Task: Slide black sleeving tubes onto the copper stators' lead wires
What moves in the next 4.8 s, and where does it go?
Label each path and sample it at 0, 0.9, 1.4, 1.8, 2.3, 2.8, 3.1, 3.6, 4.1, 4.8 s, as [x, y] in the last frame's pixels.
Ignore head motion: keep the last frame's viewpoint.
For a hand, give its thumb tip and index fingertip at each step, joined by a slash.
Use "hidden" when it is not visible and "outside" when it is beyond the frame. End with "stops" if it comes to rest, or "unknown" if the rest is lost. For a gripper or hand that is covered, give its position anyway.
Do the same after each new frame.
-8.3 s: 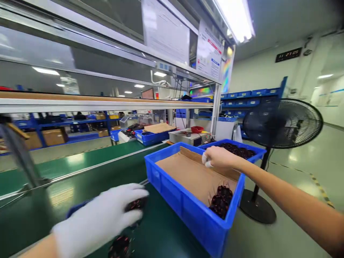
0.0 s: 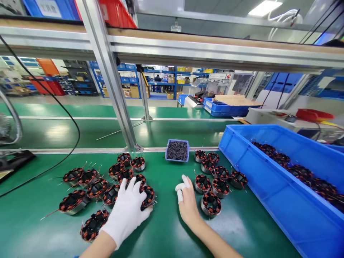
copper-wound stator: [145, 196] [170, 220] [166, 210] [167, 211] [167, 213] [167, 213] [167, 212] [169, 212] stops
copper-wound stator: [139, 182] [123, 180] stops
left hand: [149, 205]/[144, 198] [161, 229]/[168, 219] [156, 200]/[164, 189] [173, 200]/[174, 204] [172, 199]/[172, 205] [172, 200]/[176, 201] [172, 199]/[178, 202] [178, 222]/[174, 193] [171, 227]/[165, 183] [172, 228]/[165, 186]
right hand: [181, 191]/[175, 191] [175, 189]/[176, 189] [178, 194]/[179, 194] [178, 194]/[179, 194] [175, 198]/[176, 198] [180, 194]/[177, 192] [182, 198]/[174, 193] [183, 198]/[179, 200] [173, 196]/[173, 201] [176, 202]/[177, 208]

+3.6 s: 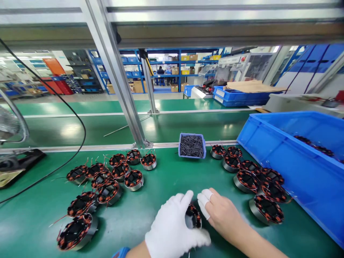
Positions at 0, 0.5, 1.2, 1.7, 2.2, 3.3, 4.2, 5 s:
copper-wound stator: [191, 219] [191, 218] [192, 219] [190, 218] [193, 222] [193, 218] [193, 210] [193, 196]
copper-wound stator: [134, 180] [134, 180] [134, 180] [134, 180] [134, 180] [134, 180] [134, 180] [138, 195]
left hand: [203, 232]/[194, 195] [193, 235]/[181, 183] [195, 236]/[182, 186] [187, 197]/[189, 200] [187, 207]/[190, 212] [199, 215]/[197, 209] [202, 238]/[192, 196] [145, 196]/[140, 196]
right hand: [207, 202]/[200, 203] [192, 197]/[192, 203] [197, 204]/[199, 212] [197, 204]/[187, 203] [197, 204]/[187, 205] [203, 213]/[202, 221] [199, 191]/[197, 195] [161, 145]/[167, 152]

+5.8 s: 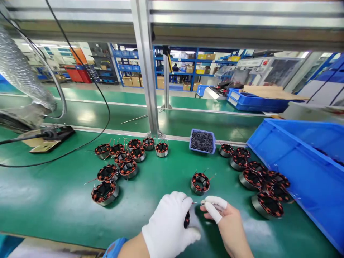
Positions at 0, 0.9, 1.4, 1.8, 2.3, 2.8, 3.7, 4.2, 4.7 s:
copper-wound stator: [182, 219] [182, 219] [182, 219] [181, 220] [181, 221] [180, 220] [188, 226] [191, 224] [191, 224]
left hand: [196, 230]/[193, 209] [186, 225]/[193, 213] [186, 224]/[193, 202] [186, 225]/[193, 202] [185, 224]/[193, 202] [177, 233]/[183, 195] [192, 230]/[178, 190] [192, 204]/[194, 207] [189, 202]/[195, 202]
right hand: [205, 205]/[204, 201] [196, 203]/[196, 205] [201, 198]/[201, 212] [208, 206]/[196, 206] [203, 206]/[202, 218] [206, 206]/[202, 214] [196, 212]/[193, 217] [200, 210]/[192, 208] [200, 209]/[194, 211]

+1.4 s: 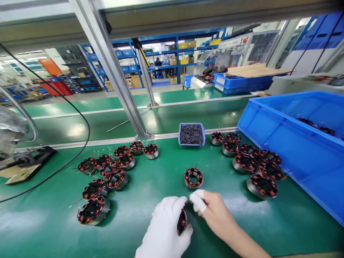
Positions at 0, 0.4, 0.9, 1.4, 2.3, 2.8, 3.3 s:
copper-wound stator: [178, 221] [178, 222] [179, 223] [177, 222] [186, 226] stops
left hand: [182, 226]/[187, 202] [182, 228]/[186, 202] [181, 227]/[187, 201] [175, 236]/[177, 195] [190, 230]/[172, 192] [185, 205]/[187, 207] [181, 204]/[187, 202]
right hand: [193, 196]/[195, 211] [201, 204]/[190, 205] [197, 204]/[197, 216] [200, 203]/[198, 212] [192, 211]/[190, 216] [193, 209]/[185, 209] [194, 208]/[188, 211]

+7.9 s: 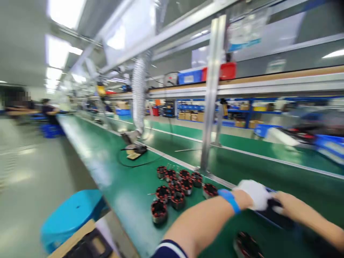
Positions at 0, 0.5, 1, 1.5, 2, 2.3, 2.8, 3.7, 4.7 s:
black sleeving tube: hidden hidden hidden [237, 209] [239, 211] [239, 211] [240, 212] [243, 214] [240, 215]

